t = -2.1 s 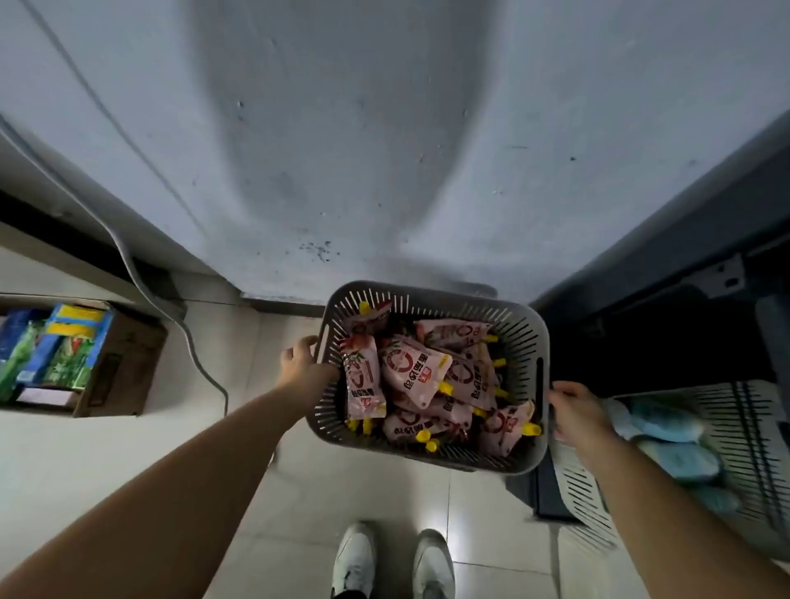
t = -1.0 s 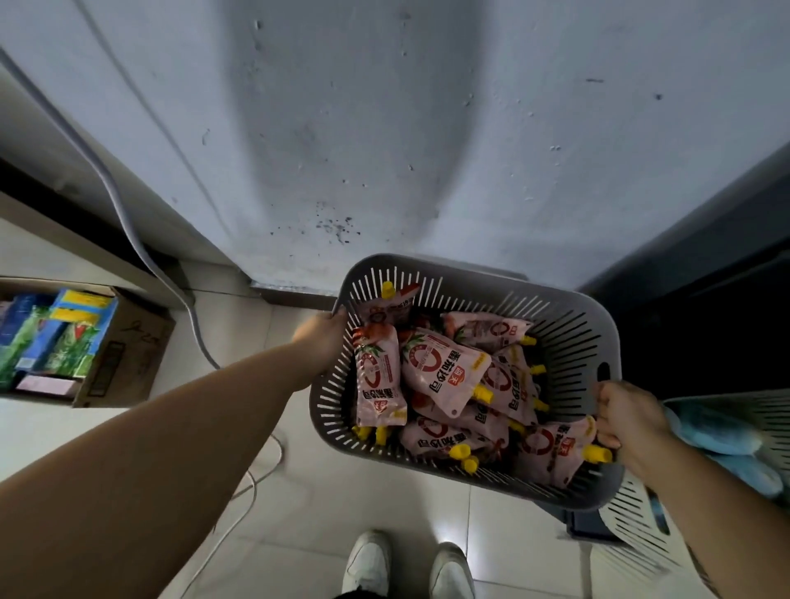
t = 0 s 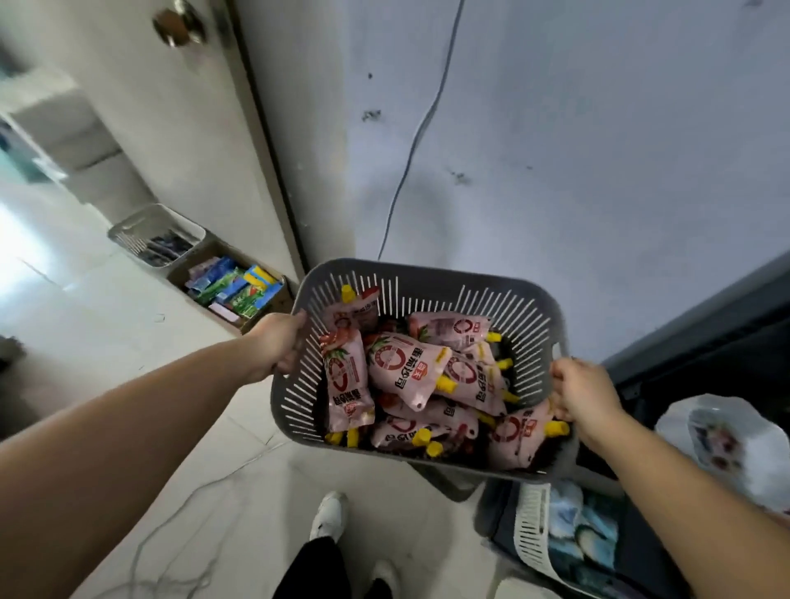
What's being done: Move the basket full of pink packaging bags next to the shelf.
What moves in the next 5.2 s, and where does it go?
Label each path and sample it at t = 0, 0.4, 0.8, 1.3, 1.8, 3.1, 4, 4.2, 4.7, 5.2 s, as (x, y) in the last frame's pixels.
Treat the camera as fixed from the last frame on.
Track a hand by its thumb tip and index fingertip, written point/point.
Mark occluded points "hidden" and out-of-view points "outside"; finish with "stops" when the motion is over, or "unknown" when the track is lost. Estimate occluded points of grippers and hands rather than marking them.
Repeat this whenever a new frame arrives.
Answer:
gray plastic basket: (422, 371) (214, 432) outside hidden hidden hidden hidden hidden hidden hidden
left hand: (303, 311)/(299, 336) (35, 417)/(19, 459) outside unknown
right hand: (556, 374)/(557, 378) (390, 340)/(384, 351) (41, 395)/(17, 411) outside outside unknown

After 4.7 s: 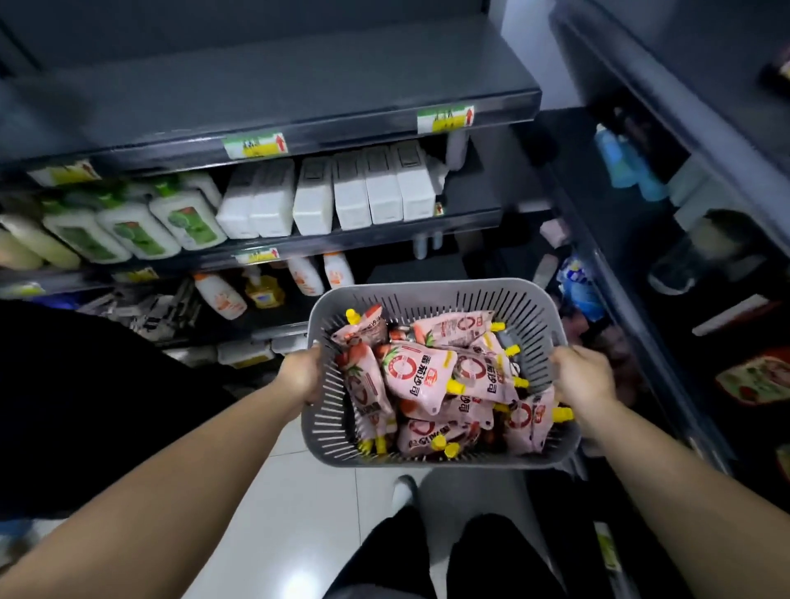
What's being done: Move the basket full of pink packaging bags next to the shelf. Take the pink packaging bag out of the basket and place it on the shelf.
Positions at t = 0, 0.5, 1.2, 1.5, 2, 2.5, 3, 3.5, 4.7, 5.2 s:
gray plastic basket: (438, 374) (438, 337) stops
pink ketchup pouch: (416, 373) (416, 373) (416, 373) (416, 373) (416, 373) (402, 369) (427, 334) (404, 344) (373, 391) (371, 397)
pink ketchup pouch: (480, 375) (480, 375) (480, 375) (480, 375) (480, 375) (480, 375) (480, 375) (480, 375) (444, 315) (431, 319)
left hand: (316, 345)/(312, 365) (335, 324)/(336, 339) (335, 323)/(346, 339) (333, 325)/(344, 340) (338, 321)/(334, 334) (367, 315)/(351, 296) (436, 303)/(431, 286) (420, 274)/(415, 270) (390, 311)/(390, 312) (383, 316)/(385, 314)
right hand: (553, 357)/(550, 366) (523, 307)/(523, 317) (505, 296)/(505, 303) (502, 294)/(497, 297) (502, 276)/(504, 266) (413, 310)/(414, 314) (415, 220)/(417, 215) (418, 209)/(418, 204) (447, 319)/(450, 319) (416, 325)/(453, 322)

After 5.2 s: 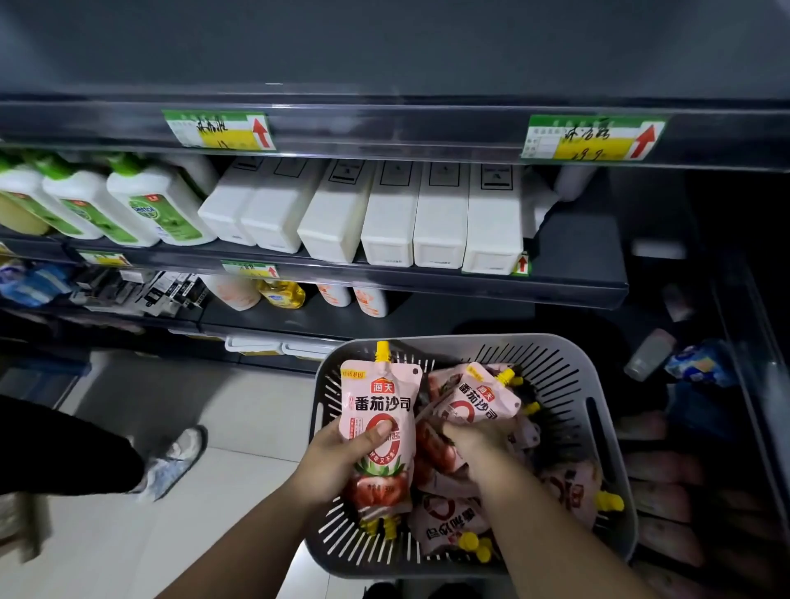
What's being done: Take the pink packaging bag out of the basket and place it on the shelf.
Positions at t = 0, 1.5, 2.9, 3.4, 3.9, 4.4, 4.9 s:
pink ketchup pouch: (379, 432) (504, 494) hidden hidden hidden hidden hidden
pink ketchup pouch: (467, 414) outside hidden hidden hidden hidden hidden
left hand: (386, 432)/(392, 418) (541, 571)/(532, 462) unknown
right hand: (441, 420)/(498, 424) outside/(730, 559) unknown

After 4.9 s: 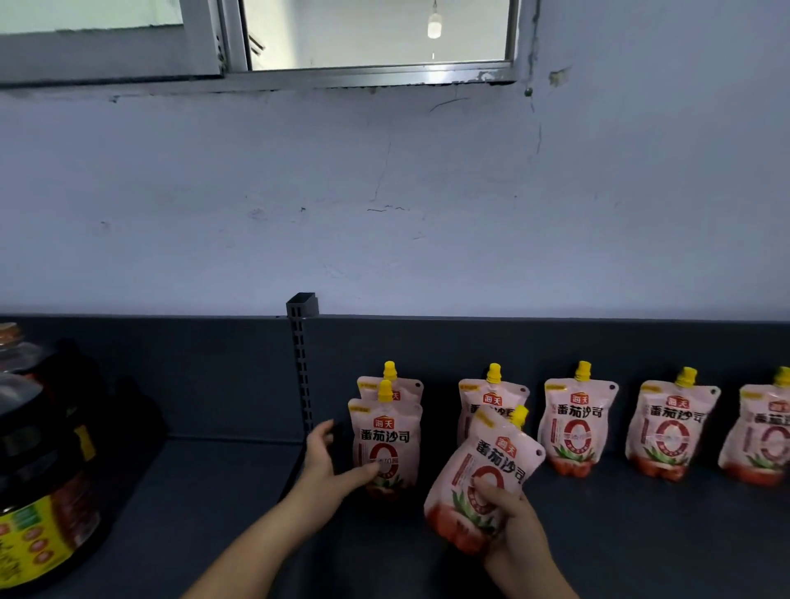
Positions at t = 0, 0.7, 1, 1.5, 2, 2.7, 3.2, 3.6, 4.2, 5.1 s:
pink ketchup pouch: (483, 479) (521, 443) (530, 455) (533, 480) (505, 470) (501, 459) (503, 457) (505, 460) (505, 460) hidden
left hand: (376, 468)/(335, 420) (514, 451)/(508, 453) (543, 488)/(533, 458) (524, 523)/(514, 473) (496, 521)/(480, 469) (494, 506)/(473, 471) (497, 504)/(476, 472) (458, 520)/(429, 491) outside unknown
right hand: (466, 492)/(469, 466) (533, 527)/(537, 415) (568, 531)/(532, 457) (527, 524)/(536, 466) (511, 507)/(509, 475) (513, 501)/(512, 484) (515, 497)/(515, 482) (539, 555)/(537, 538) (173, 577)/(192, 555) outside

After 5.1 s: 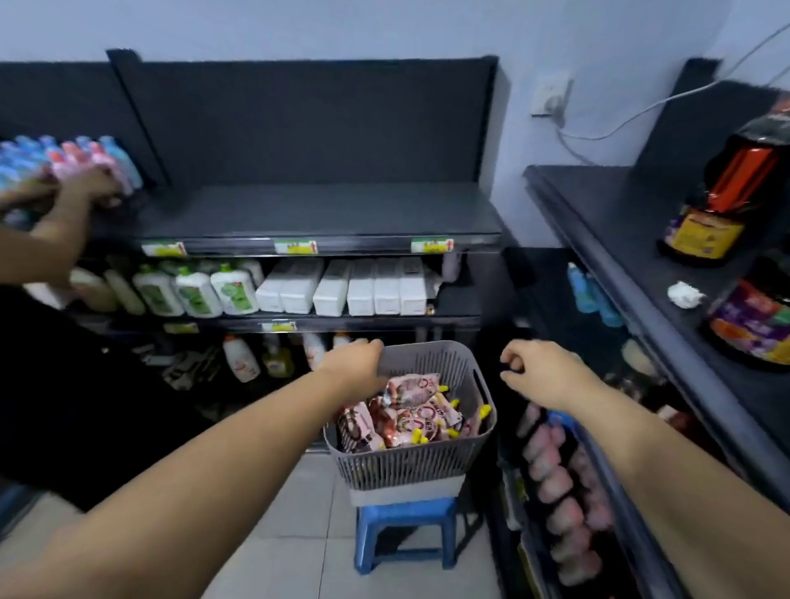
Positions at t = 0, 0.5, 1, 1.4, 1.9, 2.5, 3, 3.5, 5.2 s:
pink ketchup pouch: (359, 426) (359, 426) (359, 426) (365, 433) (365, 438) (409, 346) (411, 282) (383, 252) (464, 357)
left hand: (385, 376)/(374, 354) (363, 401)/(355, 375) (351, 400)/(356, 375) (351, 412)/(369, 405) (358, 413)/(368, 415) (397, 345)/(388, 342) (417, 288)/(422, 301) (395, 272)/(398, 276) (365, 367)/(359, 368)
right hand: (501, 372)/(501, 363) (458, 376)/(458, 376) (426, 384)/(428, 386) (412, 420)/(423, 433) (418, 421)/(424, 431) (416, 337)/(415, 338) (428, 251)/(421, 267) (389, 288)/(387, 245) (466, 335)/(461, 341)

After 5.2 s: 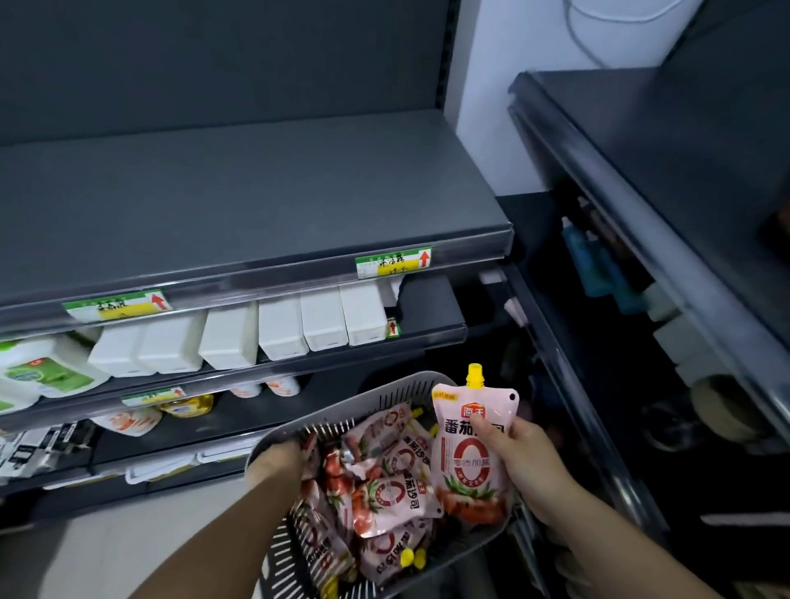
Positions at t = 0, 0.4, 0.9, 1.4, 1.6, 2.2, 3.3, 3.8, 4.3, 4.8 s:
pink ketchup pouch: (472, 452) (434, 462) (395, 453) (471, 374) (489, 362) (503, 391) (730, 351) hidden hidden hidden
pink ketchup pouch: (307, 459) (338, 448) (377, 392) (409, 295) (403, 293) (407, 327) (539, 285) outside hidden hidden
left hand: (312, 443)/(301, 437) (332, 424)/(315, 435) (384, 351)/(375, 377) (397, 382)/(391, 342) (423, 402)/(424, 368) (441, 437)/(444, 364) (698, 344)/(660, 290) unknown
right hand: (472, 419)/(462, 422) (422, 443)/(419, 444) (373, 435)/(356, 422) (483, 312)/(454, 311) (494, 286)/(462, 295) (501, 305)/(463, 320) (724, 381)/(687, 316) unknown

